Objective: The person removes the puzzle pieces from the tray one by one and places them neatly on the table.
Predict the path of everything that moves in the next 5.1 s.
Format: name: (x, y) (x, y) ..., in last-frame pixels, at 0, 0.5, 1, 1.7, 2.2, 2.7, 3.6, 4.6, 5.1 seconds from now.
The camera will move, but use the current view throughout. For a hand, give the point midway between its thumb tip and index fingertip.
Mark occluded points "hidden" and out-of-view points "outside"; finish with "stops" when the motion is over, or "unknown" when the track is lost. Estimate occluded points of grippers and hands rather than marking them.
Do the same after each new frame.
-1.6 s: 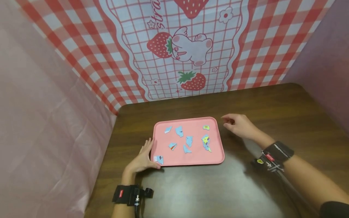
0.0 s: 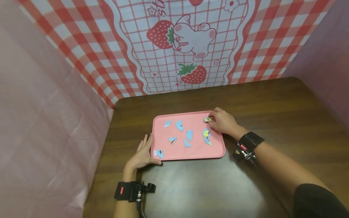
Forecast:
small yellow and white puzzle piece: (208, 120) (221, 113) (226, 116) stops
large blue, yellow and purple puzzle piece: (207, 136) (207, 136) (207, 136) (207, 136) (207, 136) (207, 136) (206, 134) (233, 120) (243, 114)
right hand: (212, 120) (224, 113) (230, 116) (228, 115) (212, 128) (209, 136) (210, 135) (235, 120) (245, 115)

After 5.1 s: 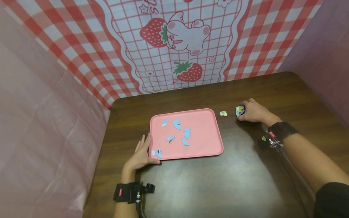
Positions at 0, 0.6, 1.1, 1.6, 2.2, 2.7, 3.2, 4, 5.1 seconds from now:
jagged light blue puzzle piece: (187, 133) (187, 133) (187, 133) (187, 133) (188, 133) (190, 130) (204, 119) (225, 122) (224, 123)
right hand: (242, 111) (241, 111) (225, 110) (194, 129) (191, 133) (193, 127) (208, 115) (229, 119) (229, 120)

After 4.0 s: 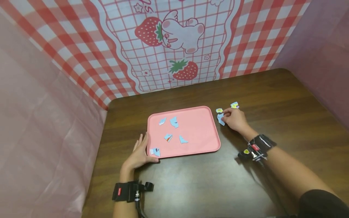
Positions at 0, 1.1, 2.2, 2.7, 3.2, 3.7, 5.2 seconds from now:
triangular light blue puzzle piece: (183, 140) (183, 140) (183, 140) (181, 140) (181, 139) (181, 139) (231, 123)
right hand: (225, 116) (225, 117) (188, 136) (184, 138) (183, 140) (185, 138) (233, 120)

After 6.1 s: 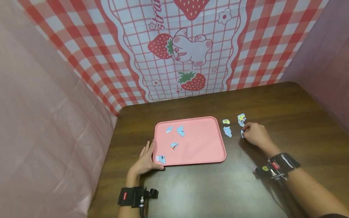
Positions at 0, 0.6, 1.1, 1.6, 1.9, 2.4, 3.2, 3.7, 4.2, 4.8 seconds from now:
right hand: (246, 131) (246, 129) (238, 129) (221, 134) (211, 138) (196, 145) (177, 144) (177, 145) (178, 144) (180, 145)

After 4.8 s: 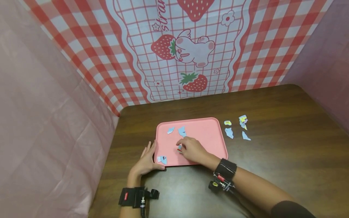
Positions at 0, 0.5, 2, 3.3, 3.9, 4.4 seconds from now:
blue puzzle piece with red stripe: (180, 147) (192, 144) (230, 142) (232, 146) stops
right hand: (182, 146) (195, 143) (233, 140) (235, 144) (232, 140) (219, 135)

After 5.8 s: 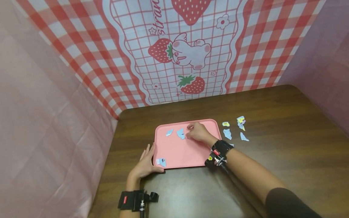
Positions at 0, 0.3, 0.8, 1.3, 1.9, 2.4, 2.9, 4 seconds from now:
blue puzzle piece with dark notch: (181, 133) (181, 133) (180, 133) (180, 132) (182, 133) (185, 134) (205, 135) (244, 148)
right hand: (189, 132) (187, 131) (184, 131) (184, 131) (186, 130) (190, 129) (209, 131) (248, 144)

